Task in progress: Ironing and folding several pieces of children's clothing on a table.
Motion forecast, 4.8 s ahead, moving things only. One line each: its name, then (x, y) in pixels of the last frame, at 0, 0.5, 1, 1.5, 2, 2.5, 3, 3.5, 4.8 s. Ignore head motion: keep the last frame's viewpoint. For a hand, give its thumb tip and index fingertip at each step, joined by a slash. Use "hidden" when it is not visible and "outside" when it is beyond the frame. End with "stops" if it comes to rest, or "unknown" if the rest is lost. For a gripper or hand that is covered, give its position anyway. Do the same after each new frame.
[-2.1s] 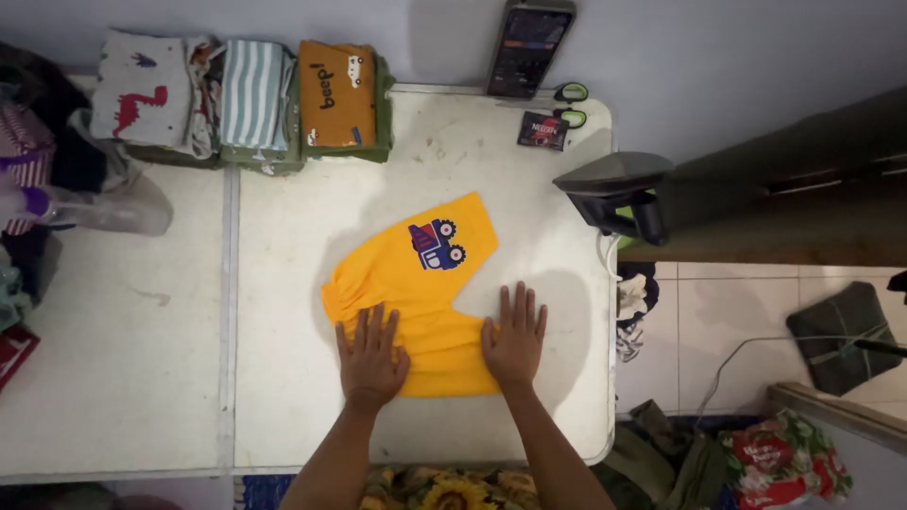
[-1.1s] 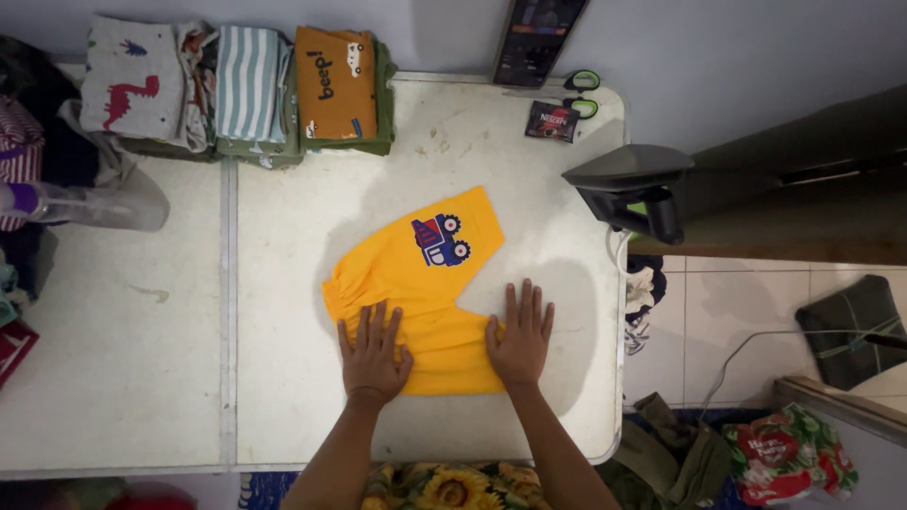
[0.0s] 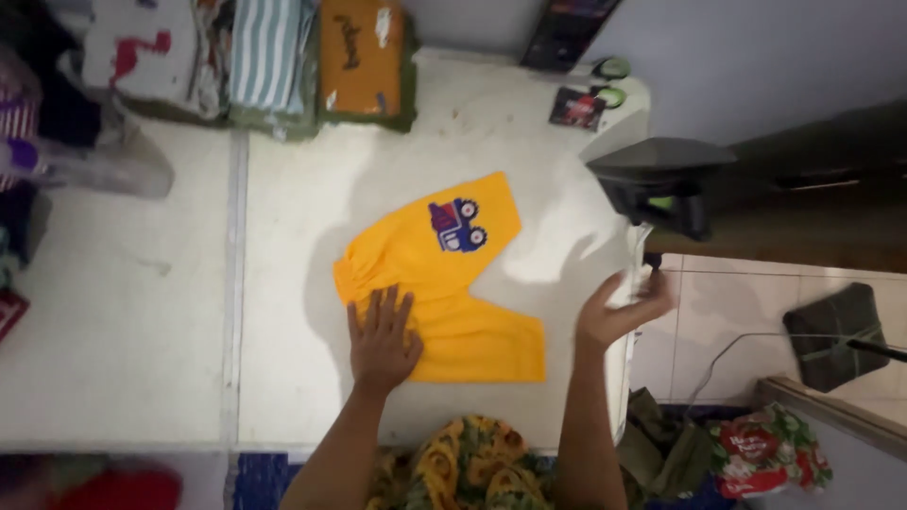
black clothes iron: (660, 181) (673, 194) (686, 231) (491, 347) (448, 372) (467, 369) (497, 378) (477, 380) (487, 362)
left hand: (413, 333)/(407, 293) (421, 337)/(415, 299) (422, 333)/(418, 298) (421, 336)/(416, 300) (426, 347)/(403, 298) (410, 365)/(393, 297) (410, 368)/(391, 295) (416, 350)/(404, 286) (413, 345)/(404, 284)
right hand: (619, 274)/(662, 274) (684, 214)/(701, 200) (720, 241)/(762, 237) (525, 343)/(537, 327) (424, 352)/(456, 336) (440, 337)/(474, 334) (476, 327)/(512, 331) (447, 347)/(472, 330) (452, 325)/(485, 324)

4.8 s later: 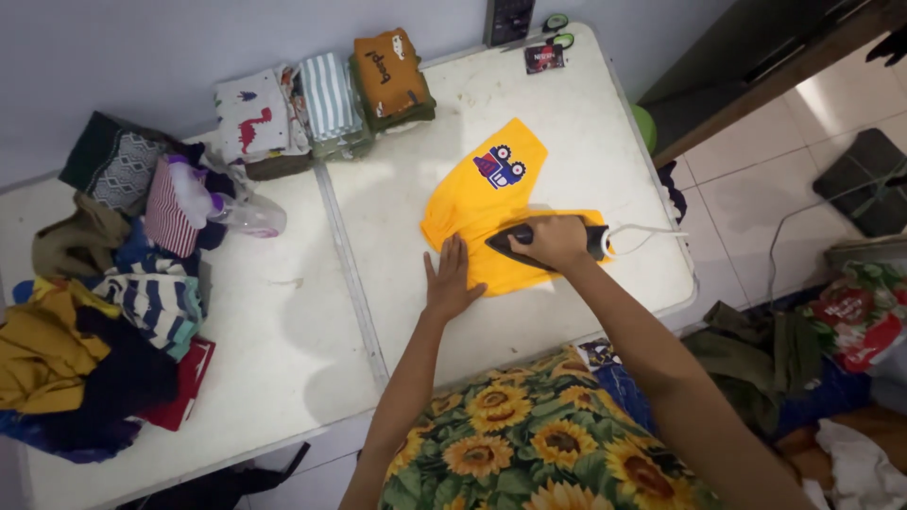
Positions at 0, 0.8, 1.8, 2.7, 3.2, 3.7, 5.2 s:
yellow shorts with truck print: (493, 210) (465, 284) (468, 276) stops
black clothes iron: (546, 242) (541, 253) (479, 253) (460, 238) (475, 227) (472, 250) (603, 91)
left hand: (486, 287)/(461, 239) (433, 332)/(425, 297) (450, 321)/(402, 264) (448, 292)/(405, 258) (456, 301)/(402, 258) (459, 302)/(405, 258) (445, 299)/(431, 278)
right hand: (509, 239)/(535, 233) (507, 249)/(523, 234) (441, 278)/(461, 257) (416, 258)/(439, 239) (433, 237)/(456, 221) (435, 277)/(452, 257) (631, 57)/(638, 67)

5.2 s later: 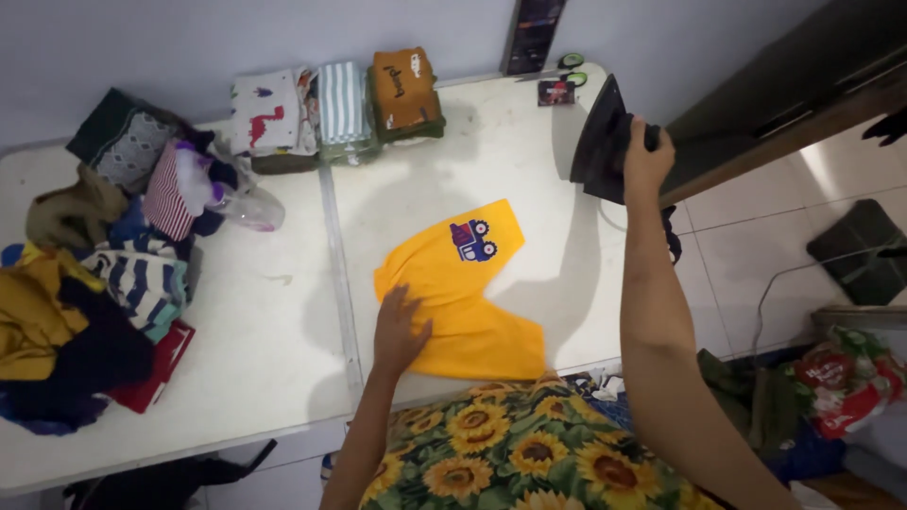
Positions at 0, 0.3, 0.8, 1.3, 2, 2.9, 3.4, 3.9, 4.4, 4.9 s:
yellow shorts with truck print: (453, 295) (453, 295) (453, 295) (453, 295) (456, 304) (460, 328) (452, 305) (444, 306) stops
black clothes iron: (609, 142) (613, 121) (604, 120) (614, 151) (624, 176) stops
left hand: (430, 321)/(418, 299) (432, 360)/(419, 338) (419, 350)/(419, 330) (420, 355)/(418, 341) (421, 351)/(416, 342) (429, 398)/(424, 385) (391, 332)/(378, 332) (383, 328)/(368, 325) (430, 324)/(407, 305) (421, 330)/(389, 307)
right hand: (639, 115)/(645, 125) (646, 92)/(646, 104) (639, 105)/(637, 120) (652, 151)/(639, 160) (566, 293)/(585, 267) (565, 339)/(564, 334) (488, 245)/(491, 241) (483, 241)/(485, 236) (424, 322)/(403, 302) (473, 262)/(482, 227)

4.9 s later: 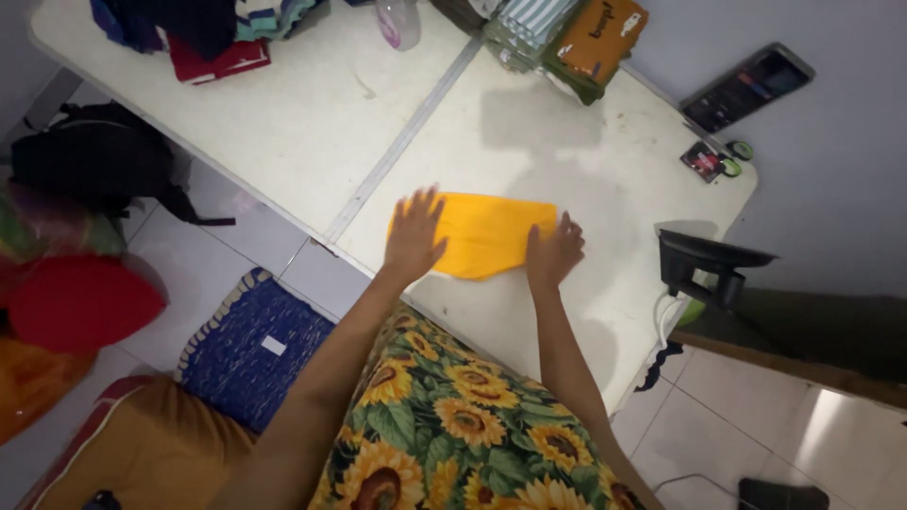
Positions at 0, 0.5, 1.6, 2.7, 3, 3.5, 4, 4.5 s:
yellow shorts with truck print: (479, 235) (498, 244) (523, 246) (516, 249) (520, 260) (567, 269) (527, 222) (563, 36)
left hand: (446, 240)/(441, 197) (437, 243)/(418, 229) (502, 235)/(480, 220) (503, 310)/(520, 270) (498, 338)/(498, 321) (535, 278)/(531, 267) (521, 212)/(508, 207) (551, 19)/(548, 24)
right hand: (532, 227)/(566, 206) (557, 231)/(580, 222) (511, 251)/(520, 231) (522, 233)/(543, 208) (528, 270)/(551, 264) (570, 264)/(585, 252) (535, 286)/(540, 261) (590, 313)/(597, 305)

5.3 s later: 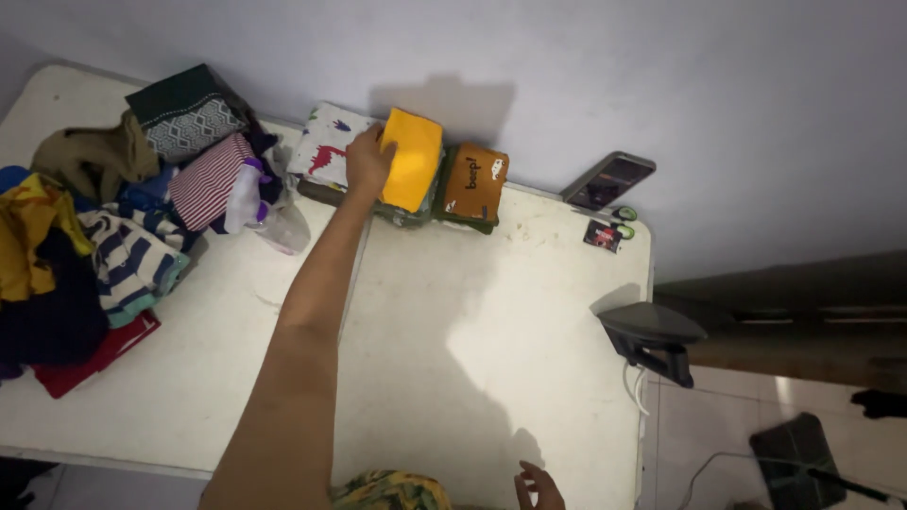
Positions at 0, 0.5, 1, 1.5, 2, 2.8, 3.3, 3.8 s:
yellow shorts with truck print: (410, 160) (406, 178) stops
mustard striped long-sleeve shirt: (31, 238) (31, 238) (31, 238) (31, 238) outside (133, 327) (452, 378) (476, 402)
left hand: (393, 140)/(382, 123) (435, 161)/(426, 128) (411, 223)/(416, 200) (270, 358)/(279, 349) outside outside/(29, 352) (390, 399)/(399, 384) (448, 426)/(451, 409)
right hand: (520, 471)/(523, 460) (507, 488)/(514, 474) (493, 444)/(496, 432) (483, 419)/(485, 404) (494, 418)/(497, 404) (487, 403)/(487, 386) (504, 377)/(474, 364) (515, 428)/(499, 409)

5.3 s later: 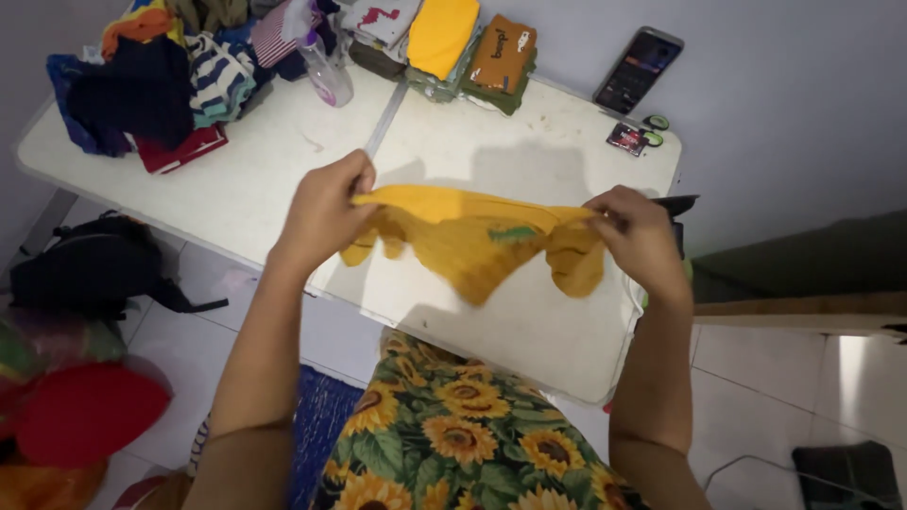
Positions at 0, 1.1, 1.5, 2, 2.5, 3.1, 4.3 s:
mustard striped long-sleeve shirt: (475, 238) (495, 199) (494, 200) (504, 237) (500, 236) (502, 246) (498, 250)
left hand: (378, 204)/(360, 188) (424, 243)/(416, 237) (441, 284)/(430, 269) (406, 310)/(411, 305) (418, 312)/(420, 296) (399, 338)/(401, 318) (526, 177)/(531, 166)
right hand: (587, 226)/(589, 213) (459, 164)/(453, 126) (515, 235)/(525, 210) (550, 313)/(558, 291) (566, 314)/(576, 310) (561, 326)/(588, 302) (531, 232)/(555, 207)

